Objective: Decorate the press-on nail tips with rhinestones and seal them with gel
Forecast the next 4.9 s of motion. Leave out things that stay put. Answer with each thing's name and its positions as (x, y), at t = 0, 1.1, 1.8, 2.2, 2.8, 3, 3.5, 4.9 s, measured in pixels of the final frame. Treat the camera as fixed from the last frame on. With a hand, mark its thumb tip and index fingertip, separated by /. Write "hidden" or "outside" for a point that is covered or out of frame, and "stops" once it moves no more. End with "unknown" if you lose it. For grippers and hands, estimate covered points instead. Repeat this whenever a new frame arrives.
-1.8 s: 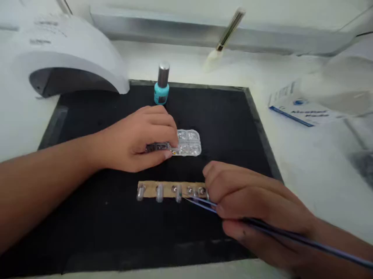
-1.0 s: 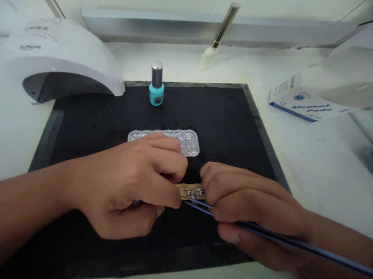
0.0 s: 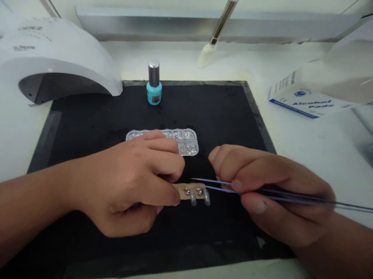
purple tweezers: (286, 197) (283, 229) (276, 227) (282, 190) (262, 173) (263, 173) (269, 146) (217, 130)
green rhinestone: hidden (178, 197) (178, 197) (183, 172) hidden hidden hidden hidden
left hand: (156, 194)/(164, 210) (160, 168)/(172, 174) (157, 170)/(171, 174) (158, 160)/(167, 162) (152, 144)/(163, 143) (152, 143)/(162, 142) (156, 137)/(166, 139) (176, 79)/(170, 72)
right hand: (245, 211)/(239, 205) (227, 228)/(220, 221) (222, 231)/(218, 228) (225, 195)/(224, 196) (195, 159)/(196, 161) (197, 159)/(199, 162) (248, 121)/(234, 119) (245, 135)/(218, 128)

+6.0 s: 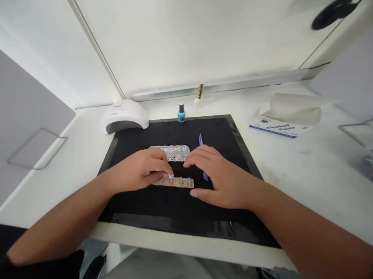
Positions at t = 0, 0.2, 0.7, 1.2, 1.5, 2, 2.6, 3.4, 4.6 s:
small white wipe: (171, 177) (176, 180) (190, 189) (190, 185) (189, 183) (189, 184) (182, 186) (181, 183) (171, 176)
left hand: (167, 172)/(171, 179) (172, 174)/(178, 179) (189, 185)/(191, 190) (188, 183)/(187, 189) (189, 179)/(185, 185) (189, 180)/(185, 186) (179, 180)/(185, 188) (180, 179)/(179, 186) (167, 171)/(170, 178)
right hand: (192, 190)/(185, 174) (190, 199)/(189, 172) (188, 184)/(192, 188) (185, 184)/(192, 188) (186, 184)/(193, 187) (187, 183)/(193, 188) (185, 192)/(188, 184) (182, 184)/(185, 186) (185, 186)/(184, 174)

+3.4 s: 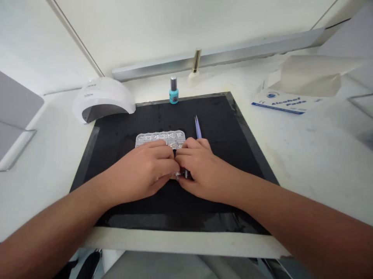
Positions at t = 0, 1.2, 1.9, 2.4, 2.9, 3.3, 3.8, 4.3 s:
small white wipe: (177, 174) (165, 167) (164, 172) (164, 174) (163, 170) (164, 173) (156, 158) (149, 170)
left hand: (176, 169)/(175, 178) (159, 162)/(164, 169) (161, 168)/(167, 173) (162, 170)/(169, 175) (163, 165)/(167, 169) (163, 170)/(164, 176) (152, 155)/(158, 158) (146, 163)/(152, 170)
right hand: (178, 174)/(181, 176) (182, 176)/(180, 163) (165, 216)/(166, 181) (154, 204)/(163, 169) (153, 204)/(162, 169) (153, 204)/(162, 170) (154, 203)/(163, 169) (148, 216)/(154, 181)

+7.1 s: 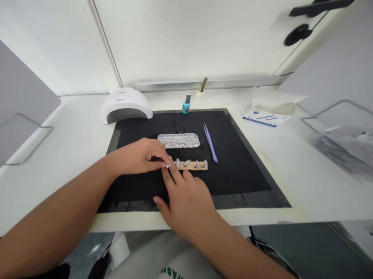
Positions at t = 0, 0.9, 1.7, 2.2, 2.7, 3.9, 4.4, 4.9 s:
purple tweezers: (210, 143) (210, 143) (210, 143) (210, 143) (210, 143) (210, 143) (214, 134) (220, 120)
small white wipe: (168, 165) (168, 165) (168, 132) (172, 119) (175, 111) stops
left hand: (166, 163)/(171, 167) (167, 160)/(170, 166) (166, 128)/(169, 132) (175, 109)/(172, 105) (168, 115)/(152, 126) (188, 140)/(187, 141) stops

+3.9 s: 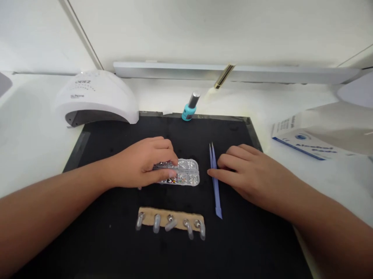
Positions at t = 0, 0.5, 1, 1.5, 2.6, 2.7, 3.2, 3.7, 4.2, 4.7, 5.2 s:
purple tweezers: (215, 180) (224, 181) (242, 183) (226, 191) (219, 193) (218, 192) (219, 194) (225, 194) stops

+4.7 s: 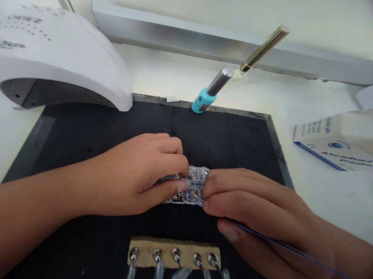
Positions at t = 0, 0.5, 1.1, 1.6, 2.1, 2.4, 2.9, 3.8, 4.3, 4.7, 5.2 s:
left hand: (185, 181)/(182, 186) (185, 180)/(183, 186) (185, 181)/(182, 184) (185, 180)/(181, 184) (183, 179)/(181, 184) (184, 180)/(183, 184) (176, 196)/(179, 181) (166, 268)/(191, 234) (187, 265)/(191, 237) (200, 275)/(195, 248) outside/(208, 257)
right hand: (219, 214)/(208, 218) (222, 212)/(208, 218) (220, 214)/(209, 223) (216, 215)/(208, 221) (217, 214)/(210, 219) (240, 243)/(226, 243) unknown

